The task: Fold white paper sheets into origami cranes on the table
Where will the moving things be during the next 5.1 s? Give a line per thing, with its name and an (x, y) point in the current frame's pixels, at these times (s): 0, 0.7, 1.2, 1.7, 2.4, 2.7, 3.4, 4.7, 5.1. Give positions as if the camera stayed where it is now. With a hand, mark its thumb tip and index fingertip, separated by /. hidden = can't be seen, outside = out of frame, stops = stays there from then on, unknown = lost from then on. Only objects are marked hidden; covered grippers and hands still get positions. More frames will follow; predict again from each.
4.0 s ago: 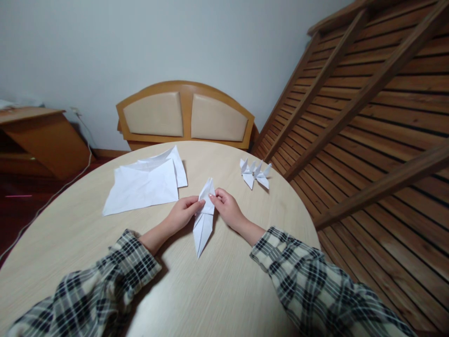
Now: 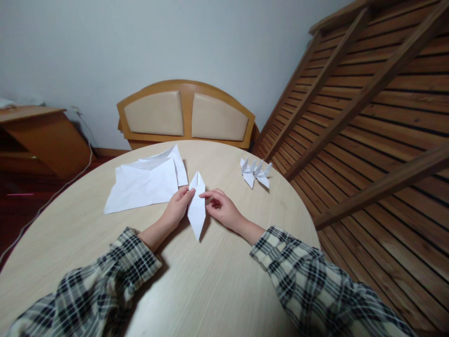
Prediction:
partly folded white paper crane: (197, 205) (198, 205) (200, 196) (201, 189) (202, 189) (202, 188) (202, 190) (207, 202) (206, 208)
left hand: (197, 192)/(197, 194) (197, 192)/(198, 193) (199, 192)/(199, 194) (202, 196)/(202, 196) (201, 191)/(201, 198) (207, 198)/(204, 197) (203, 195)/(202, 200) (205, 205)/(205, 209) (208, 204)/(205, 213)
right hand: (207, 207)/(199, 199) (208, 207)/(199, 201) (209, 203)/(201, 202) (205, 199)/(207, 201) (208, 196)/(213, 196) (207, 197)/(212, 196) (209, 195)/(213, 197) (208, 195)/(209, 195) (206, 198)/(210, 202)

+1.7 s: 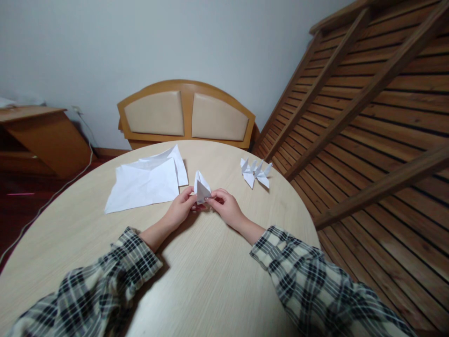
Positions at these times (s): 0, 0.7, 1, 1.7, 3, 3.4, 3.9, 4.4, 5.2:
partly folded white paper crane: (201, 189) (203, 189) (202, 188) (203, 190) (207, 202) (206, 208) (206, 215) (207, 216) (209, 210)
left hand: (203, 196)/(202, 196) (201, 191)/(202, 198) (207, 198)/(204, 197) (203, 195)/(202, 200) (206, 205)/(205, 209) (209, 203)/(205, 213) (209, 210)/(199, 219) (210, 211)/(198, 220) (211, 206)/(205, 216)
right hand: (206, 199)/(207, 201) (208, 196)/(214, 195) (208, 197)/(213, 196) (209, 195)/(214, 197) (208, 195)/(209, 195) (207, 198)/(211, 201) (208, 198)/(213, 203) (212, 193)/(216, 204) (213, 190)/(214, 201)

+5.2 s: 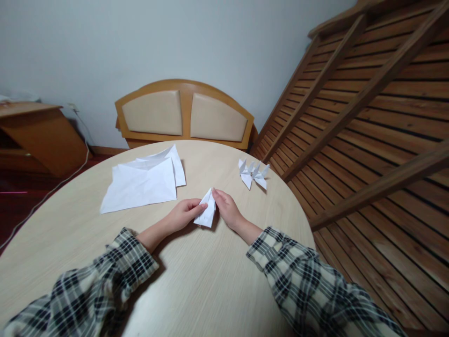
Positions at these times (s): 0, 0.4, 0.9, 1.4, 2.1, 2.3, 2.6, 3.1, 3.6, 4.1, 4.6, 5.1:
partly folded white paper crane: (206, 211) (205, 206) (203, 204) (202, 197) (204, 195) (205, 194) (202, 191) (202, 191) (206, 195) (207, 194) (208, 192) (204, 189)
left hand: (208, 207)/(203, 216) (206, 201)/(204, 211) (204, 196)/(201, 207) (201, 191)/(200, 202) (207, 199)/(206, 200) (207, 201)/(206, 200) (204, 198)/(204, 198) (203, 196)/(204, 194) (202, 200)/(195, 198) (202, 199)/(202, 201) stops
right hand: (211, 191)/(211, 202) (204, 198)/(205, 200) (204, 197)/(202, 201) (201, 199)/(202, 206) (206, 196)/(205, 201) (209, 194)/(207, 200) (210, 194)/(207, 201) (205, 203)/(205, 205) (204, 205)/(203, 205) (205, 203)/(206, 202) (203, 204)/(207, 199) (204, 203)/(206, 190)

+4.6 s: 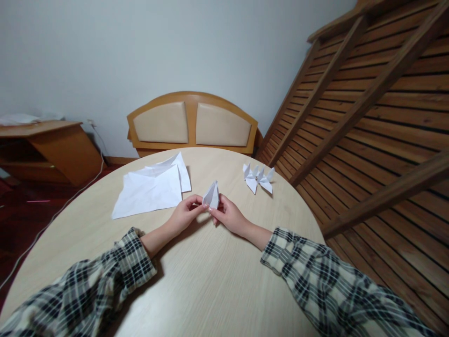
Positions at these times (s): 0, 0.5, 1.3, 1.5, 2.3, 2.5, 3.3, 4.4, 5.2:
partly folded white paper crane: (212, 197) (208, 194) (207, 192) (206, 192) (206, 199) (207, 201) (211, 211) (214, 218) (209, 197)
left hand: (208, 206)/(206, 207) (206, 203)/(203, 206) (205, 202)/(202, 202) (205, 202)/(198, 195) (204, 200)/(199, 211) (206, 202)/(200, 213) (210, 211)/(204, 220) (211, 216)/(203, 227) (207, 207)/(202, 214)
right hand: (207, 209)/(211, 204) (207, 208)/(210, 195) (208, 204)/(210, 201) (208, 204)/(212, 202) (208, 209)/(210, 209) (208, 209)/(208, 209) (208, 206)/(207, 216) (217, 194)/(219, 208) (215, 198)/(220, 189)

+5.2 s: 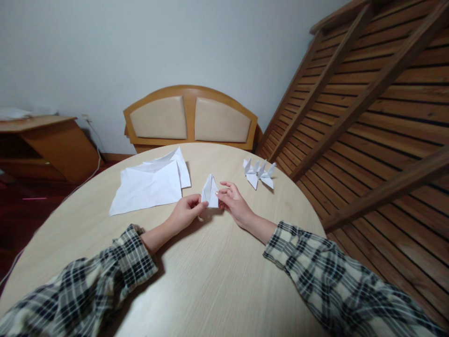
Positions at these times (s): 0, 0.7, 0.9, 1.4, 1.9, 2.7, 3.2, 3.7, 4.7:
left hand: (208, 203)/(202, 210) (208, 203)/(202, 210) (208, 202)/(202, 210) (208, 200)/(202, 210) (207, 198)/(203, 208) (203, 196)/(204, 206) (203, 197)/(204, 205) (206, 194)/(205, 206) (207, 198)/(203, 209)
right hand: (216, 193)/(221, 185) (212, 199)/(212, 192) (212, 201)/(211, 193) (212, 201)/(208, 196) (213, 200)/(208, 195) (214, 199)/(209, 197) (216, 200)/(208, 196) (216, 202)/(208, 198) (219, 189)/(217, 182)

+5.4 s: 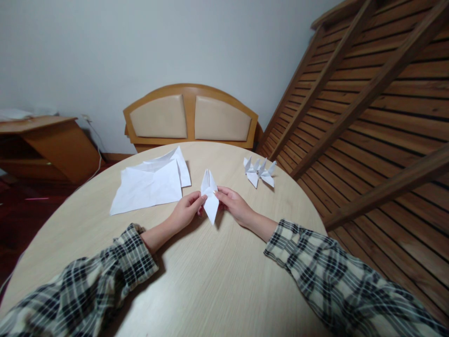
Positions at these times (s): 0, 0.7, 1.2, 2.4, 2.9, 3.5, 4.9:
right hand: (213, 193)/(210, 194) (211, 198)/(215, 203) (211, 198)/(213, 202) (212, 196)/(213, 204) (212, 195)/(214, 204) (217, 190)/(213, 197) (211, 200)/(207, 197)

